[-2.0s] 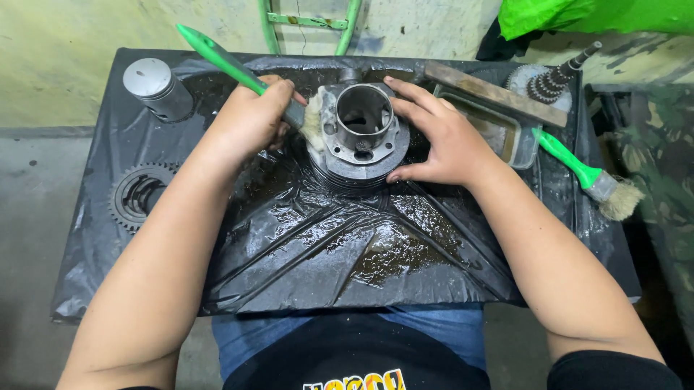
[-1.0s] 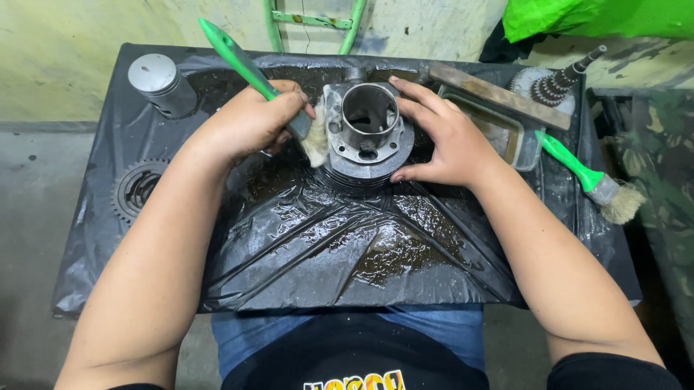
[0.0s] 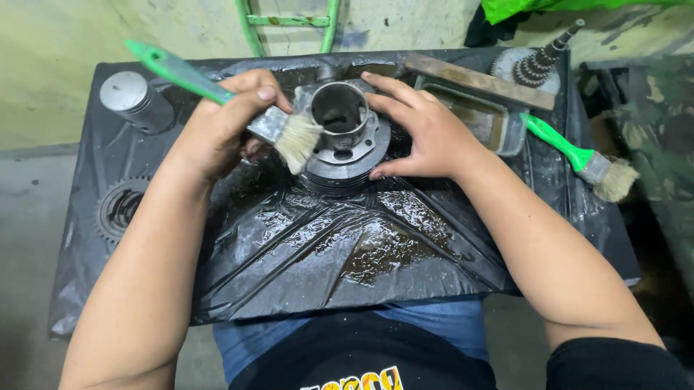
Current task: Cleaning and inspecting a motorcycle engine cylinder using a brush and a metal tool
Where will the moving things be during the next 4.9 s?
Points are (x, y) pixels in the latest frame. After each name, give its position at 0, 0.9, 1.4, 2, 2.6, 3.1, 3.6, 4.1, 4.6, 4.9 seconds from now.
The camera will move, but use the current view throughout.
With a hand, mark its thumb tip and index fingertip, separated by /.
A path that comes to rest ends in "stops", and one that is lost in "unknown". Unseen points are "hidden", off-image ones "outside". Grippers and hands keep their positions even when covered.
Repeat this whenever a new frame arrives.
green and grey handled paintbrush: (226, 101) (232, 99) (220, 83) (216, 91) (226, 95) (224, 93) (208, 88) (241, 108) (241, 105) (238, 101)
left hand: (276, 89)/(283, 111) (288, 117)/(286, 76) (268, 74)/(257, 97) (275, 91)/(260, 99) (276, 92)/(266, 111) (274, 99)/(264, 117) (256, 74)/(254, 80) (287, 106)/(289, 94) (289, 105)/(281, 69) (284, 97)/(276, 64)

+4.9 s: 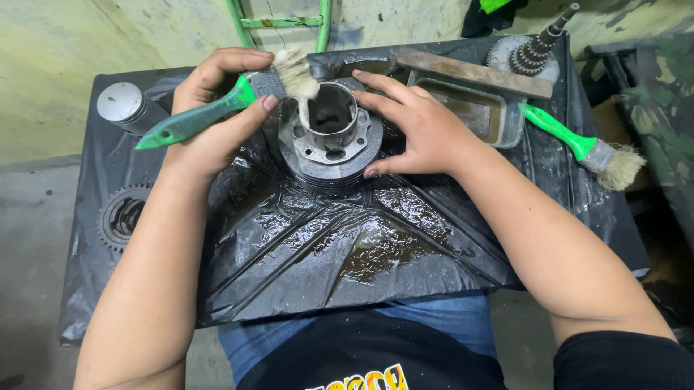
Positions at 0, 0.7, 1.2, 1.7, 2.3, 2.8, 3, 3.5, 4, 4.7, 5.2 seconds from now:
green and grey handled paintbrush: (228, 105) (228, 103) (245, 107) (245, 106) (235, 93) (227, 95) (224, 96) (226, 102) (233, 104) (233, 108) (202, 85)
left hand: (273, 99)/(263, 66) (269, 96)/(260, 69) (289, 98)/(280, 75) (288, 95)/(281, 72) (273, 81)/(271, 63) (270, 86)/(263, 69) (265, 86)/(259, 66) (272, 93)/(265, 71) (276, 92)/(270, 73) (275, 97)/(269, 80) (245, 85)/(241, 66)

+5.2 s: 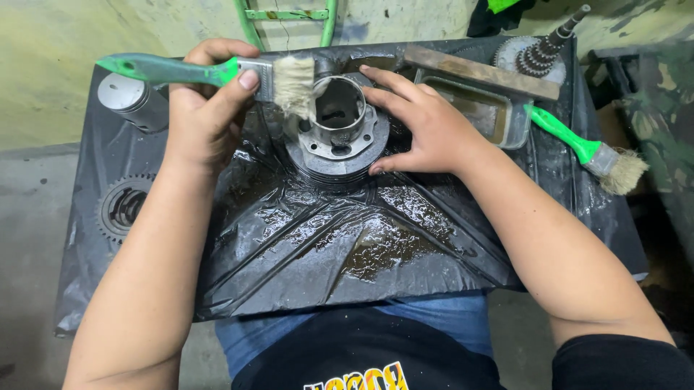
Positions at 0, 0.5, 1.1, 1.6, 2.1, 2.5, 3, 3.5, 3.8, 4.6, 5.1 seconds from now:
green and grey handled paintbrush: (209, 75) (232, 75) (231, 73) (243, 84) (223, 70) (238, 98) (214, 95) (238, 98) (252, 102) (225, 114) (204, 84)
left hand: (254, 76)/(249, 56) (277, 72)/(275, 61) (257, 60)/(246, 70) (262, 67)/(251, 84) (253, 68)/(248, 55) (278, 90)/(268, 79) (254, 95)/(251, 74) (276, 93)/(270, 75) (292, 101)/(280, 46) (279, 116)/(278, 96) (248, 72)/(230, 49)

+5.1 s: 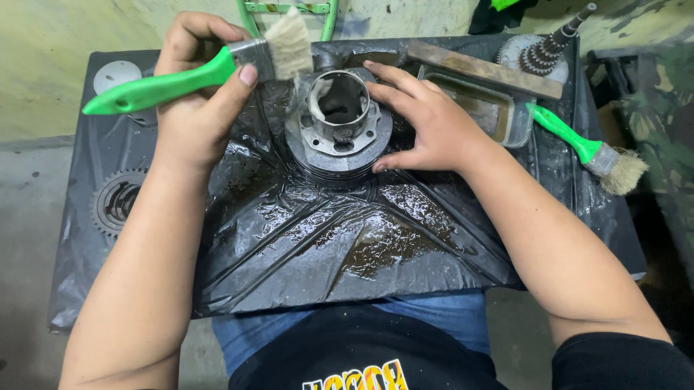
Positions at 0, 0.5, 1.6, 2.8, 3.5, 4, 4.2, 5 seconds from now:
green and grey handled paintbrush: (204, 76) (222, 96) (185, 73) (411, 114) (497, 128) (495, 123) stops
flat rusty metal file: (484, 69) (484, 69) (485, 67) (576, 8) outside outside (640, 165) (429, 177)
left hand: (250, 65)/(231, 40) (281, 91)/(275, 64) (181, 57)/(243, 69) (399, 130)/(448, 90) (496, 123)/(499, 125) (473, 162)/(498, 120) (443, 156)/(450, 112) (282, 260)/(252, 192)
right hand: (373, 170)/(364, 86) (383, 156)/(396, 68) (461, 77)/(473, 53) outside outside outside outside (423, 190)/(433, 163)

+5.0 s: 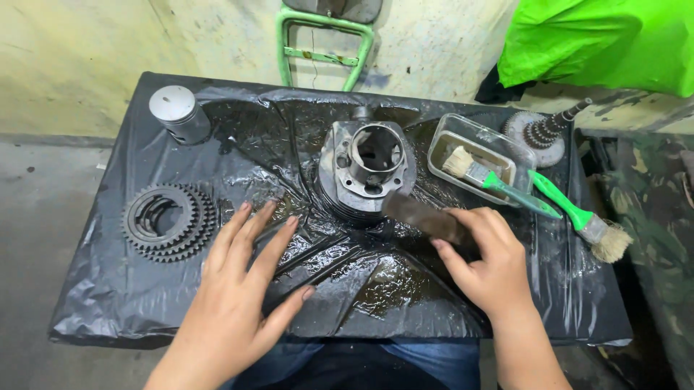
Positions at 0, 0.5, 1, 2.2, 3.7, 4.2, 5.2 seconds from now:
flat rusty metal file: (445, 227) (423, 234) (426, 211) (418, 188) (427, 180) stops
left hand: (308, 290)/(293, 223) (298, 282)/(292, 233) (328, 279)/(322, 204) (381, 183)/(395, 134) (371, 172)/(368, 169) stops
right hand: (437, 239)/(449, 216) (426, 250)/(433, 209) (431, 231)/(446, 187) (410, 199)/(427, 172) (434, 167)/(457, 156) (431, 158)/(458, 143) (441, 150)/(464, 141)

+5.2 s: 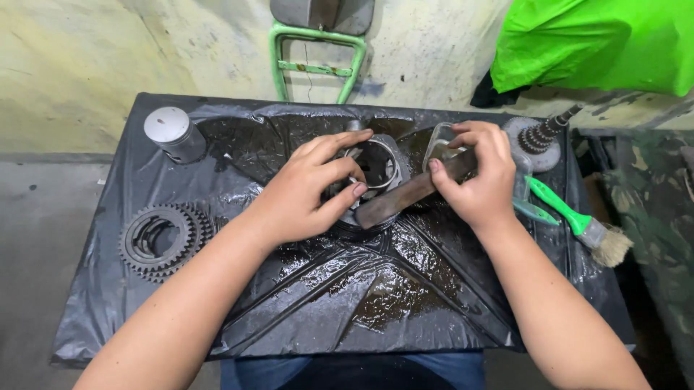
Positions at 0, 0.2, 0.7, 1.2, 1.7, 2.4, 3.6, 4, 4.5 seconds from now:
flat rusty metal file: (419, 188) (397, 201) (411, 197) (406, 206) (411, 199) (410, 193) (399, 195) (411, 185) (413, 181)
right hand: (434, 160)/(456, 150) (411, 173)/(431, 165) (422, 156)/(433, 152) (420, 163)/(417, 164) (422, 167)/(418, 163) (428, 165)/(425, 147) (394, 194)/(411, 157) (413, 176)/(432, 144) (410, 181)/(427, 146)

